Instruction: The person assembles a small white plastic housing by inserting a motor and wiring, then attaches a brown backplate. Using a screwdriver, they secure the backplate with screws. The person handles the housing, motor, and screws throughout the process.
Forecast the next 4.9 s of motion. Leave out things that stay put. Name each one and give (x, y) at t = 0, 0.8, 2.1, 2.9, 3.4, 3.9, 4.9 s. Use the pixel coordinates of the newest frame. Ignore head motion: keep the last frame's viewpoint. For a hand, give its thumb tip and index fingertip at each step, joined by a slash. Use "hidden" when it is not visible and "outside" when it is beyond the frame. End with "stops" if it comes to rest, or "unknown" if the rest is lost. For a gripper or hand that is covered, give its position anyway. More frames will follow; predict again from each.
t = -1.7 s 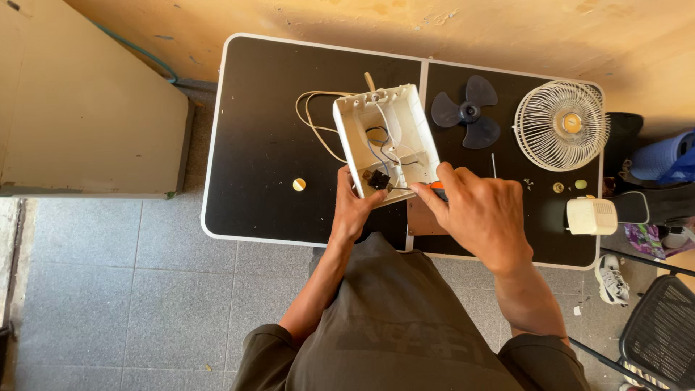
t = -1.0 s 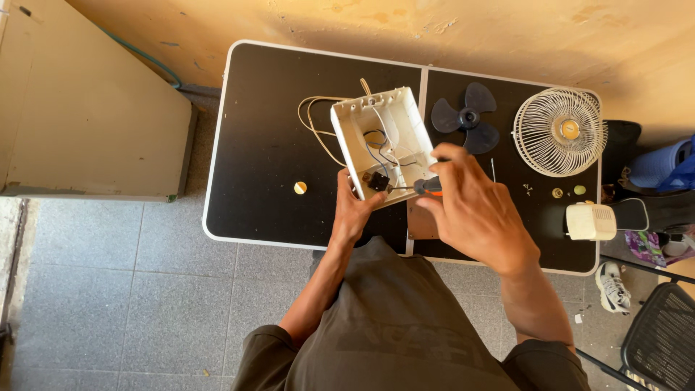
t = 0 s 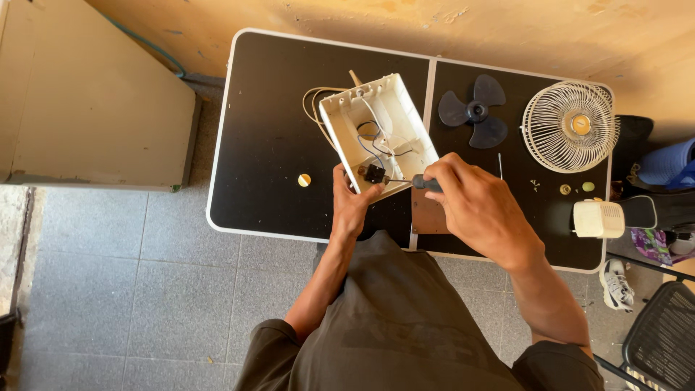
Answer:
white fan housing with motor and cord: (378, 136) (384, 143) (412, 163) (410, 163) (412, 168) (411, 170) (406, 159)
screwdriver with black and orange handle: (420, 181) (415, 185) (442, 224) (443, 228) (442, 230) (440, 225) (441, 221)
left hand: (382, 187)/(360, 163) (385, 193)/(365, 168) (388, 212)/(386, 166) (389, 209)/(388, 169) (390, 211)/(389, 174) (388, 213)/(388, 179) (387, 209)/(384, 170)
right hand: (424, 193)/(434, 175) (423, 191)/(429, 176) (462, 231)/(458, 222) (445, 244)/(458, 235) (449, 248)/(461, 239) (444, 226)/(451, 228) (443, 218)/(443, 237)

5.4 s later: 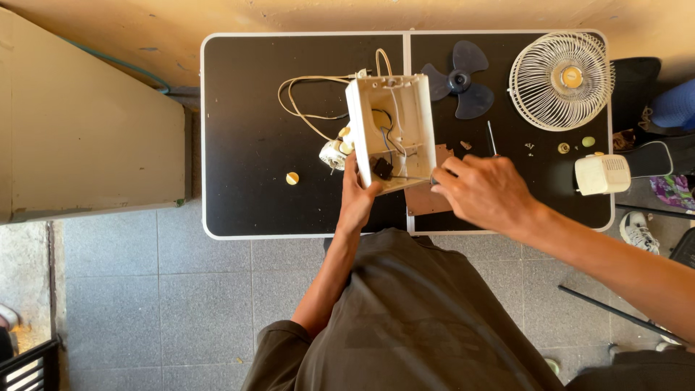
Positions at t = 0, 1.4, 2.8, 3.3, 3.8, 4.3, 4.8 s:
white fan housing with motor and cord: (389, 133) (398, 138) (416, 136) (431, 152) (420, 168) (400, 171) (381, 175)
screwdriver with black and orange handle: (432, 179) (426, 169) hidden hidden (459, 164) stops
small round cream knob: (292, 178) (292, 178) (292, 178) (292, 178) (289, 181) (300, 184) (335, 170)
left hand: (379, 187)/(366, 148) (377, 193)/(370, 154) (394, 185)/(379, 147) (384, 188)/(371, 167) (302, 188)/(295, 174) (298, 182)/(304, 175) (333, 169)/(344, 162)
right hand: (435, 191)/(443, 174) (433, 177)/(444, 162) (470, 136)/(456, 130) (466, 139)/(461, 124) (452, 163)/(441, 156) (427, 174)/(414, 169) (404, 178)/(393, 171)

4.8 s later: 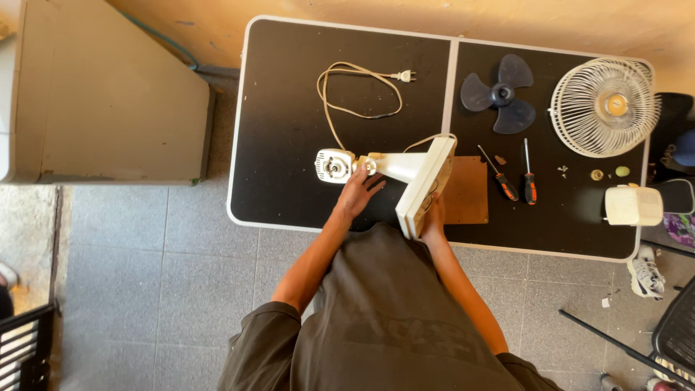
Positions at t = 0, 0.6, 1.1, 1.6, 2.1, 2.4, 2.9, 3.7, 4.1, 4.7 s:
white fan housing with motor and cord: (413, 177) (400, 173) (387, 170) (383, 153) (394, 151) (400, 153) stops
small round cream knob: (367, 166) (368, 157) (359, 155) (386, 153) (407, 170) (396, 172) (386, 177) (392, 183) (396, 195) (395, 200)
left hand: (365, 165)/(376, 159) (363, 154)/(368, 155) (355, 153)/(360, 151) (388, 155)/(383, 147) (410, 172)/(406, 164) (402, 171)/(396, 167) (384, 170)/(389, 166) (390, 176)/(395, 176) (395, 188)/(399, 190) (395, 193)/(400, 192)
right hand: (437, 182)/(425, 174) (417, 185)/(445, 163) (396, 190)/(424, 152) (409, 164)/(432, 130) (421, 160)/(437, 133) (422, 161)/(437, 136) (410, 165)/(426, 138) (420, 185)/(419, 178) (406, 196)/(397, 194) (404, 198)/(397, 197)

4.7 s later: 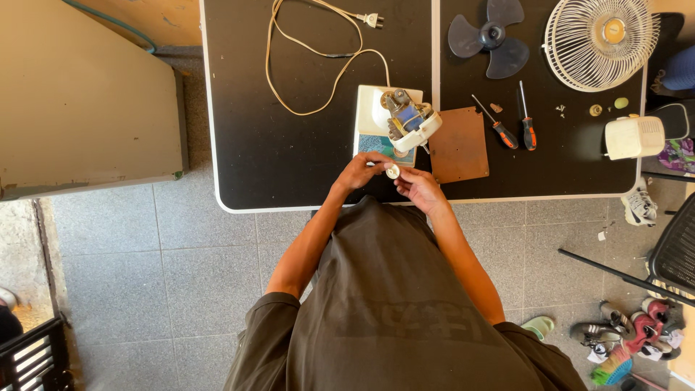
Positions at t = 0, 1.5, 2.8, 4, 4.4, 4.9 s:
left hand: (392, 163)/(396, 161) (372, 172)/(395, 145) (378, 171)/(386, 141) (417, 121)/(393, 89) (404, 109)/(387, 91) (387, 105)/(386, 97)
right hand: (401, 167)/(394, 167) (403, 150)/(408, 151) (412, 152)/(402, 147) (460, 174)/(481, 158) (461, 173)/(482, 149) (461, 175)/(476, 155)

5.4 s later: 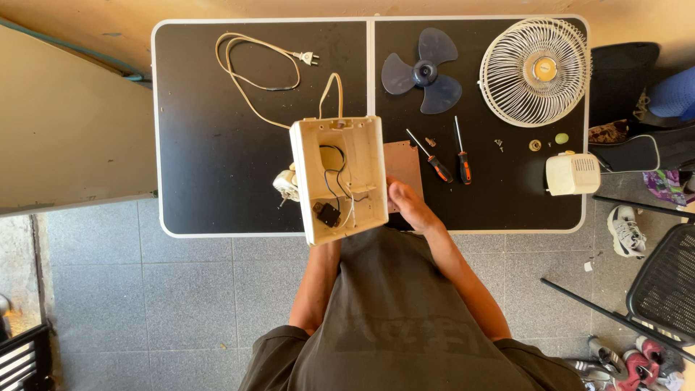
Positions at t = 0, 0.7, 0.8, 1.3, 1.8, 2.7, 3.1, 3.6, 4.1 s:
white fan housing with motor and cord: (338, 177) (332, 200) (325, 201) (326, 175) (329, 169) (329, 156) (323, 158) (308, 157) (315, 155)
brown square backplate: (401, 172) (401, 172) (401, 172) (401, 172) (401, 172) (401, 172) (401, 172) (388, 176) (425, 147)
small brown fragment: (431, 142) (431, 142) (431, 142) (433, 131) (434, 119) (450, 175) hidden hidden hidden
left hand: (323, 166)/(344, 155) (300, 188)/(313, 182) (284, 184)/(301, 179) (283, 166)/(291, 155) (282, 160)/(289, 147) (281, 145)/(293, 136) (274, 149)/(288, 139) (257, 150)/(273, 139) (256, 149)/(276, 135)
right hand: (392, 183)/(373, 177) (369, 214)/(369, 197) (365, 217)/(365, 198) (413, 146)/(417, 140) (435, 123)/(438, 115) (439, 161)/(443, 151) (399, 192)/(433, 175) (389, 192)/(427, 174) (463, 157)/(473, 145)

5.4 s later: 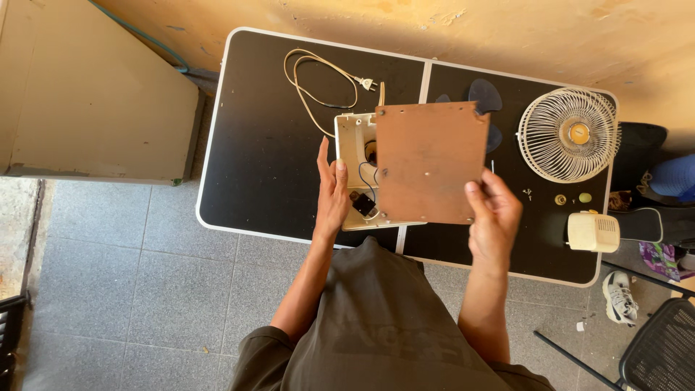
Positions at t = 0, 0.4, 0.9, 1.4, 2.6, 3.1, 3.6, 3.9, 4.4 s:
white fan housing with motor and cord: (364, 172) (388, 164) (379, 162) (364, 162) (372, 167) (372, 166) (372, 165) (379, 174) (380, 177)
brown square backplate: (431, 163) (435, 156) (396, 165) (372, 169) (373, 163) (373, 162) (373, 163) (381, 173) (382, 178)
left hand: (341, 162)/(328, 142) (354, 166)/(346, 147) (344, 166)/(344, 146) (321, 165)/(326, 147) (321, 161)/(333, 143) (328, 160)/(334, 142) (330, 161)/(334, 142) (338, 163)/(342, 145) (349, 168)/(341, 146)
right hand: (470, 183)/(477, 162) (448, 186)/(455, 177) (374, 201)/(378, 188) (422, 210)/(426, 190) (415, 213)/(424, 200) (413, 215)/(420, 200) (416, 213)/(422, 198) (416, 195)/(422, 170) (415, 201)/(415, 186)

